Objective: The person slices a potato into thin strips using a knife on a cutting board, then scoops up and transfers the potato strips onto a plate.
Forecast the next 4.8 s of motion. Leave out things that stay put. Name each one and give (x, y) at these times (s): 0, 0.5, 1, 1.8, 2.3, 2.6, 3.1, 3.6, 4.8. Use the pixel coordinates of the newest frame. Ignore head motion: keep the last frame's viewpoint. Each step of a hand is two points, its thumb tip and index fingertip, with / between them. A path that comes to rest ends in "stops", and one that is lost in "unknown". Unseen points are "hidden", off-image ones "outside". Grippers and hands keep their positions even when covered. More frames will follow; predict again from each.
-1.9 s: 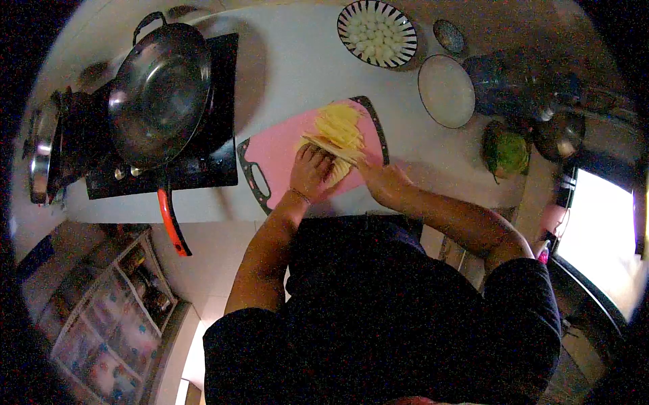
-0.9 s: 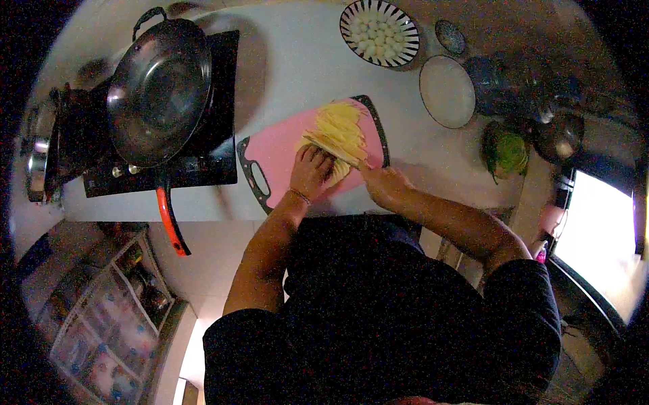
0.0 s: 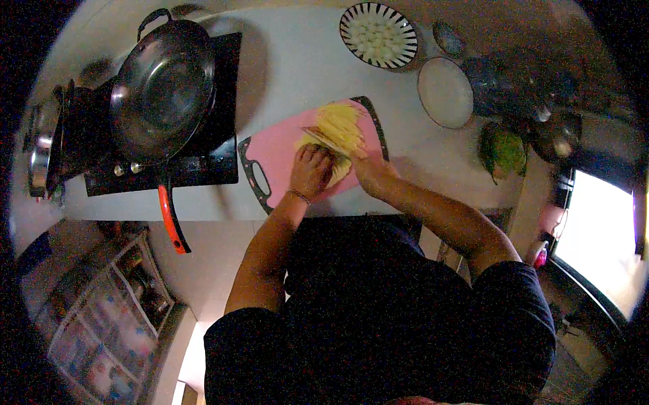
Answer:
kitchen knife: (330, 144) (322, 131) (331, 150) (335, 149) (323, 147) (332, 148) (336, 144) (330, 154) (325, 135)
right hand: (357, 164)/(358, 160) (350, 151)/(348, 140) (364, 179)/(359, 167) (363, 171)/(369, 168) (362, 175)/(353, 159) (369, 181)/(364, 163) (369, 175)/(362, 158) (373, 182)/(356, 163) (350, 157)/(348, 148)

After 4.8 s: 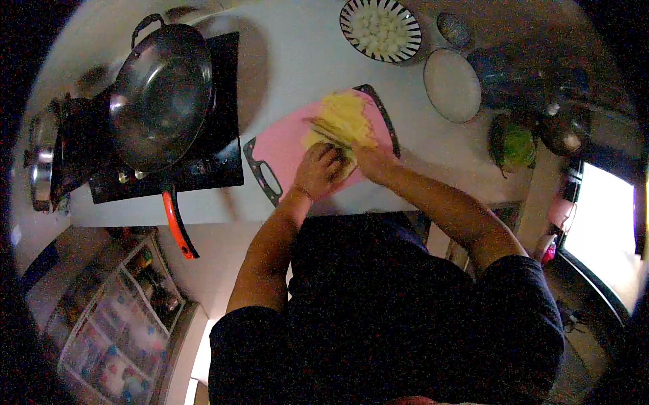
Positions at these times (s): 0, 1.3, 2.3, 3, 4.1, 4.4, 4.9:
kitchen knife: (331, 134) (338, 122) (324, 143) (340, 155) (317, 139) (329, 130) (334, 150)
right hand: (357, 155)/(355, 146) (365, 142)/(364, 134) (358, 165)/(355, 153) (381, 182)/(369, 164) (358, 164)/(350, 150) (357, 150)/(353, 137) (361, 167)/(363, 165)

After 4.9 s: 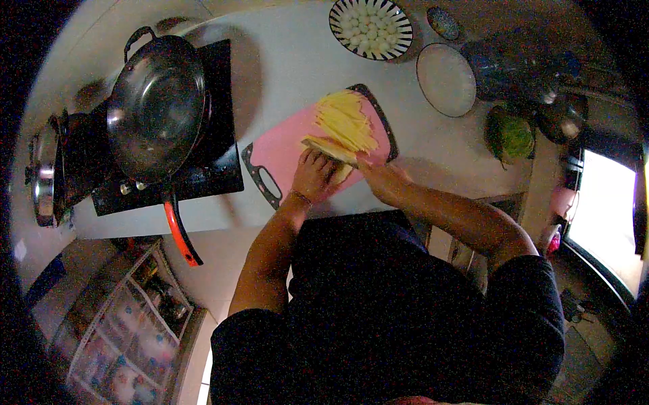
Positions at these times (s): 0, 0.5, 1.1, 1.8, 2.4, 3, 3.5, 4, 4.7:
kitchen knife: (331, 152) (329, 131) (337, 156) (319, 146) (340, 147) (359, 148) (359, 149) (336, 150) (334, 158)
left hand: (337, 175)/(337, 158) (339, 177)/(337, 158) (338, 179)/(336, 162) (340, 181)/(336, 164) (317, 161)/(310, 152) (340, 129)/(344, 127) (316, 100)/(314, 92) (325, 183)/(326, 166) (326, 177)/(327, 160)
right hand: (358, 166)/(360, 165) (353, 156)/(352, 137) (377, 184)/(369, 172) (353, 166)/(351, 152) (377, 166)/(375, 156) (382, 164)/(372, 150) (392, 169)/(387, 157) (381, 179)/(378, 168) (378, 185)/(363, 166)

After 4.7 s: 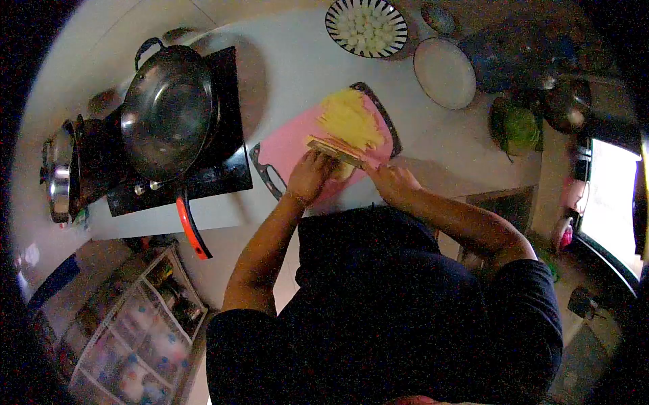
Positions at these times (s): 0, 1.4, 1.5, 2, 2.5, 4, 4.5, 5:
kitchen knife: (337, 154) (328, 152) (336, 157) (326, 150) (324, 143) (346, 132) (362, 141) (363, 135)
left hand: (331, 173)/(331, 157) (334, 176)/(339, 161) (331, 174)/(337, 162) (331, 174)/(340, 160) (338, 175)/(337, 157) (335, 175)/(339, 161) (351, 133)/(355, 131) (332, 89)/(333, 81)
right hand: (381, 179)/(365, 161) (371, 176)/(361, 163) (378, 183)/(369, 171) (361, 169)/(357, 161) (363, 165)/(360, 156) (376, 155)/(374, 145) (376, 155)/(371, 136) (392, 156)/(388, 142)

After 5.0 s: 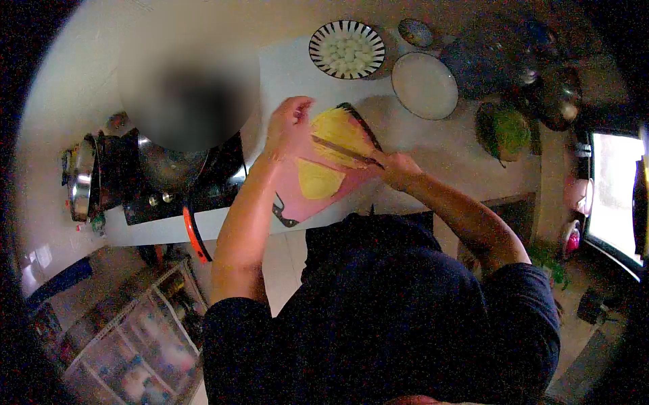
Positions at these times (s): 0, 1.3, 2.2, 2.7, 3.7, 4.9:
kitchen knife: (344, 151) (317, 171) (316, 172) (322, 156) stops
left hand: (309, 110)/(310, 103) (317, 190)/(318, 176) (317, 189)/(322, 178) (320, 185)/(317, 173) (322, 191)/(321, 177) (320, 195)/(323, 180)
right hand: (371, 168)/(369, 156) (351, 191)/(347, 181) (352, 190)/(346, 180) (354, 178)/(351, 172) (347, 168)/(344, 156) (350, 175)/(348, 164)

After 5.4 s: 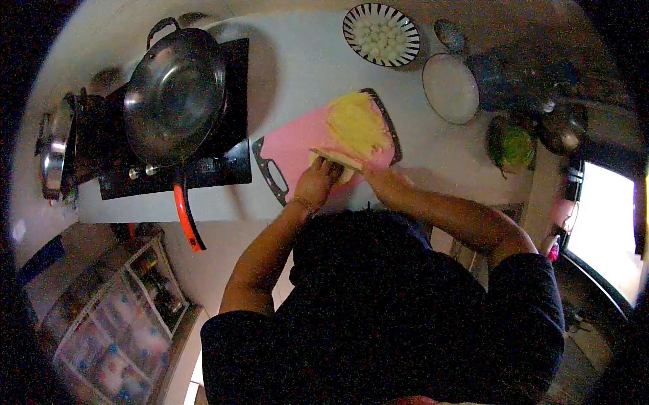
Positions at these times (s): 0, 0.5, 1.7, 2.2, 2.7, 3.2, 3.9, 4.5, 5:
kitchen knife: (338, 159) (333, 139) (334, 145) (341, 157) (337, 140) (334, 152) (337, 155) (334, 156) (337, 138)
right hand: (364, 176)/(368, 176) (361, 167)/(355, 154) (369, 168)/(361, 154) (377, 180)/(371, 169) (365, 161)/(363, 150) (359, 178)/(358, 167) (372, 180)/(366, 168) (369, 180)/(363, 167) (359, 159)/(360, 145)

